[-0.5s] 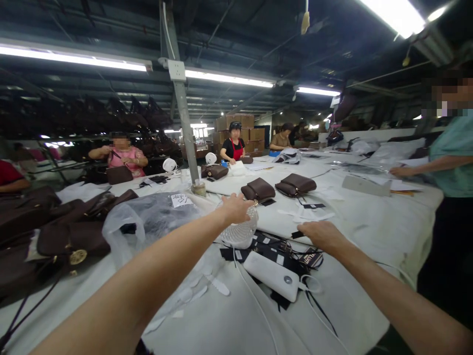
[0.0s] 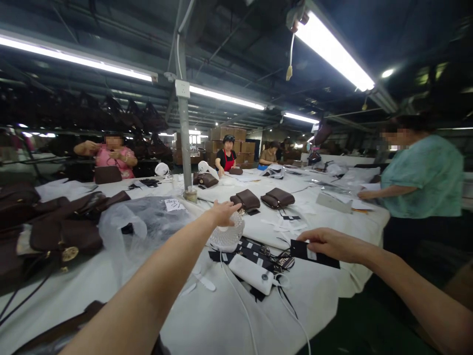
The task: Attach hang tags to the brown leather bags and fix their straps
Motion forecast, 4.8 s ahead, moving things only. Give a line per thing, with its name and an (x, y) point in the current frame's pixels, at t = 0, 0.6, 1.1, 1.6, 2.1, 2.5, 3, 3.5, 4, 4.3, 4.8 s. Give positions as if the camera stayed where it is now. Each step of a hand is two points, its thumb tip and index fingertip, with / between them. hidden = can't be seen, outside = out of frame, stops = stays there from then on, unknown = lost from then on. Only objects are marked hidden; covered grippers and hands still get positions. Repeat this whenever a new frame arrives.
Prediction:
brown leather zip bag with strap: (81, 333) (81, 333) (81, 333) (81, 333) (81, 333) (81, 333) (81, 333) outside outside outside outside
black hang tag with barcode: (313, 253) (286, 275) hidden hidden hidden hidden hidden outside outside outside outside
left hand: (234, 225)/(242, 205) (263, 280)/(267, 278) unknown
right hand: (310, 246)/(296, 248) (276, 262)/(261, 269) unknown

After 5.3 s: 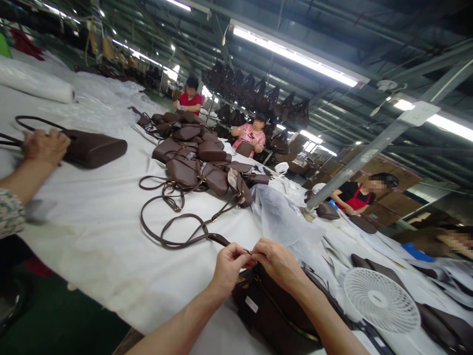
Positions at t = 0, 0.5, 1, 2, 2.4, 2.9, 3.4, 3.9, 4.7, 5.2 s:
right hand: (255, 253)/(253, 263) (255, 254)/(254, 263) (255, 254)/(254, 263) (256, 253)/(253, 260) (256, 254)/(256, 261) (258, 252)/(255, 259) (255, 251)/(252, 257) (253, 250)/(252, 256) (256, 250)/(254, 253) (253, 255)/(251, 263)

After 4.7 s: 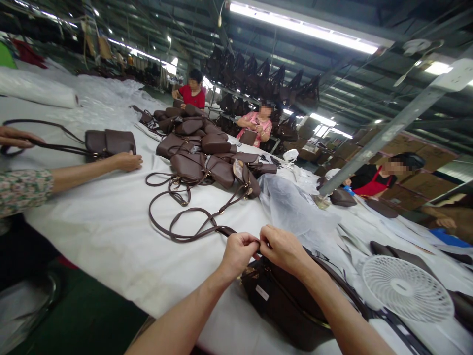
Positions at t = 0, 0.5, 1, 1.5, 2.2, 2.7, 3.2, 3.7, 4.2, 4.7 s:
right hand: (265, 241)/(263, 244) (262, 245)/(260, 254) (263, 246)/(258, 251) (264, 246)/(260, 253) stops

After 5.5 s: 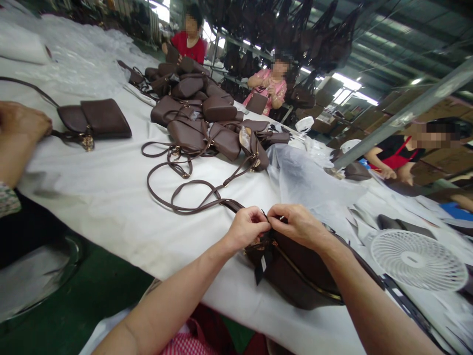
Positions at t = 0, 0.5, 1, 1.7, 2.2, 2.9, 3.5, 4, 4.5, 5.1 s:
brown leather zip bag with strap: (301, 268) (306, 268) (320, 265) (292, 257) (298, 265) (303, 263) (302, 262) (304, 260) (306, 268) (326, 283)
black hang tag with barcode: (262, 265) (251, 249) (250, 265) (248, 210) (249, 236) (258, 229) (248, 238) (216, 259) (236, 262) (236, 262)
left hand: (271, 226)/(265, 225) (264, 224)/(256, 222) (257, 220)/(248, 222) (230, 201)/(234, 199) (230, 220)/(241, 209) (242, 238)/(256, 230) (232, 239)/(242, 239) (206, 234)/(211, 231) (308, 176)/(306, 183) (426, 174)/(389, 186)
right hand: (271, 220)/(269, 226) (279, 211)/(274, 215) (262, 257)/(249, 251) (260, 214)/(252, 217) (282, 214)/(267, 210) (303, 239)/(289, 219) (301, 238)/(289, 218) (300, 240)/(285, 220) (316, 239)/(303, 220) outside/(456, 140)

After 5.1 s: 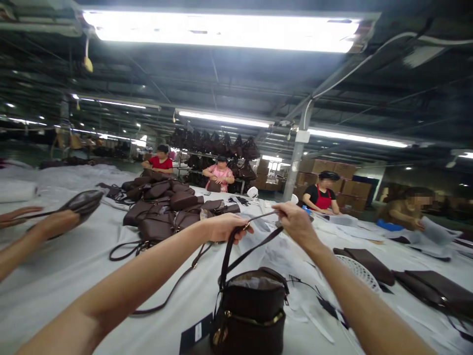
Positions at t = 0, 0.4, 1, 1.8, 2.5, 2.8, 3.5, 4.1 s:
brown leather zip bag with strap: (251, 314) (248, 316) (249, 322) (242, 306) (245, 320) (243, 312) stops
left hand: (253, 227)/(250, 235) (228, 215)/(224, 212) (238, 224)/(238, 219) (222, 215)/(220, 226) (258, 255)/(253, 260) (238, 258)/(232, 256) (228, 229)/(220, 237) (244, 276)/(254, 257)

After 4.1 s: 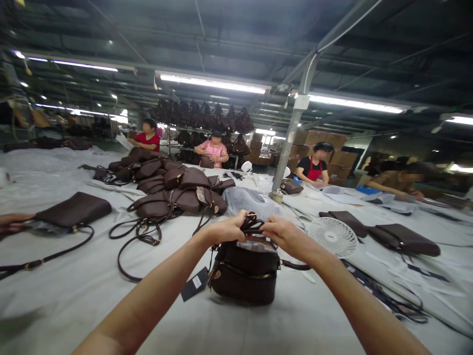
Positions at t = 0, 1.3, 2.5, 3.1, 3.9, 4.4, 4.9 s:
brown leather zip bag with strap: (246, 271) (254, 263) (253, 265) (249, 267) (240, 276) (244, 276) (245, 272)
white paper strap band: hidden hidden (288, 284) (290, 274) (248, 239) (247, 239) (243, 237)
left hand: (243, 242)/(252, 225) (249, 226)/(240, 229) (250, 227)/(243, 229) (252, 232)/(244, 231) (247, 238)/(244, 237) (252, 232)/(246, 234) (248, 232)/(240, 232)
right hand: (263, 232)/(262, 240) (299, 270)/(302, 266) (289, 291)/(292, 294) (292, 278)/(296, 293) (252, 236)/(252, 241) (250, 241)/(248, 235) (357, 247)/(355, 238)

